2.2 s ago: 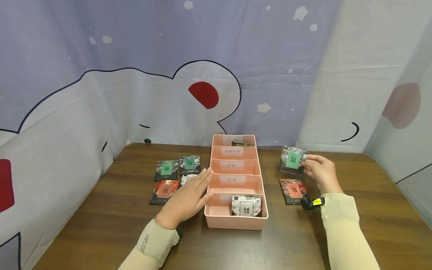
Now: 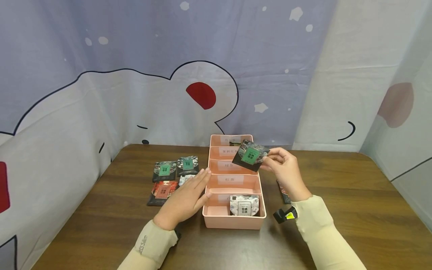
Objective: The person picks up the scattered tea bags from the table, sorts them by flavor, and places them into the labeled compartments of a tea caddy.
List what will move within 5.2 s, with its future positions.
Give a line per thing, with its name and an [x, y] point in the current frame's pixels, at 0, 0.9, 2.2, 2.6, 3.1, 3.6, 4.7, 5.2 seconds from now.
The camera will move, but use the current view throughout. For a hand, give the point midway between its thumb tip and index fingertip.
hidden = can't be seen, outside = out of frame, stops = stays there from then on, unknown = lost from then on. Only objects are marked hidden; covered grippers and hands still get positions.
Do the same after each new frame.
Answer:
green tea bag packet: [250, 156] [245, 169] [243, 173] stops
right hand: [261, 156] [254, 167] [265, 167] [279, 167] [291, 173] [295, 182] [290, 187] [288, 185]

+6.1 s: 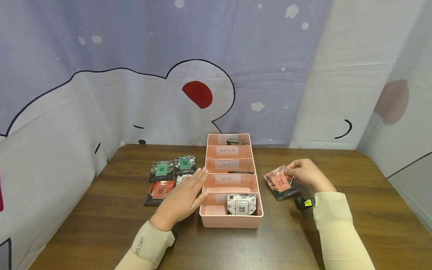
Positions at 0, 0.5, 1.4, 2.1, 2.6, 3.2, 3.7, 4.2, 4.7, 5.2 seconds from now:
red tea bag packet: [281, 183] [277, 173] [275, 160] [266, 158] [250, 166] [245, 174] [243, 183] [241, 189] stops
right hand: [282, 173] [283, 166] [286, 156] [277, 157] [264, 163] [257, 173] [253, 179] [255, 189] [258, 188] [256, 177]

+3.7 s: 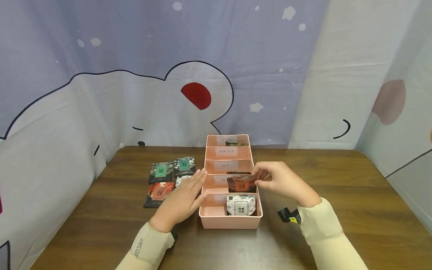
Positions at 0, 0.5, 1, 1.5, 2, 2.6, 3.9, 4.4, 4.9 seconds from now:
right hand: [252, 180] [254, 190] [257, 189] [255, 177] [254, 167] [249, 174] unknown

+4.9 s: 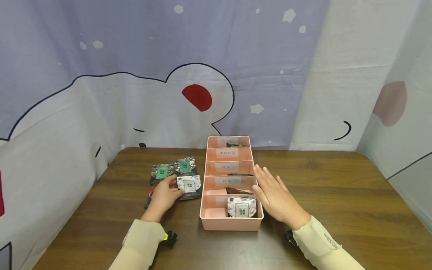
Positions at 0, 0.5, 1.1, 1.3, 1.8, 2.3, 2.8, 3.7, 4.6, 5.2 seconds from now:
white tea bag packet: [189, 186] [189, 185] [190, 182] [188, 178] [187, 166] [210, 175] [228, 189] [240, 208] stops
left hand: [178, 182] [177, 182] [177, 179] [175, 175] [172, 165] [193, 174] [212, 186] [218, 190] [164, 168] [155, 182]

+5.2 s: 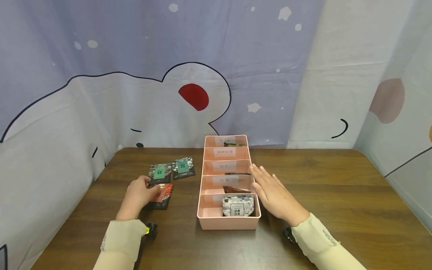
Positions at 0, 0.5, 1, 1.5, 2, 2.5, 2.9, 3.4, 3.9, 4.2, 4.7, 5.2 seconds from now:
red tea bag packet: [161, 196] [161, 195] [162, 196] [162, 195] [164, 191] [168, 183] [171, 174] [179, 163] [199, 168] [213, 173] [228, 180] [235, 185]
left hand: [153, 182] [155, 188] [152, 187] [148, 184] [152, 179] [157, 175] [157, 168] [163, 162] [182, 166] [196, 170] [212, 175] [219, 182]

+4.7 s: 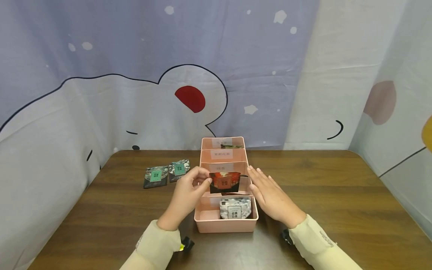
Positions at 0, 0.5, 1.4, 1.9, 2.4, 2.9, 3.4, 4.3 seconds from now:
red tea bag packet: [225, 182] [232, 187] [232, 192] stops
left hand: [209, 178] [216, 184] [207, 176] [175, 157] [152, 159] [143, 171] [145, 176] [143, 176]

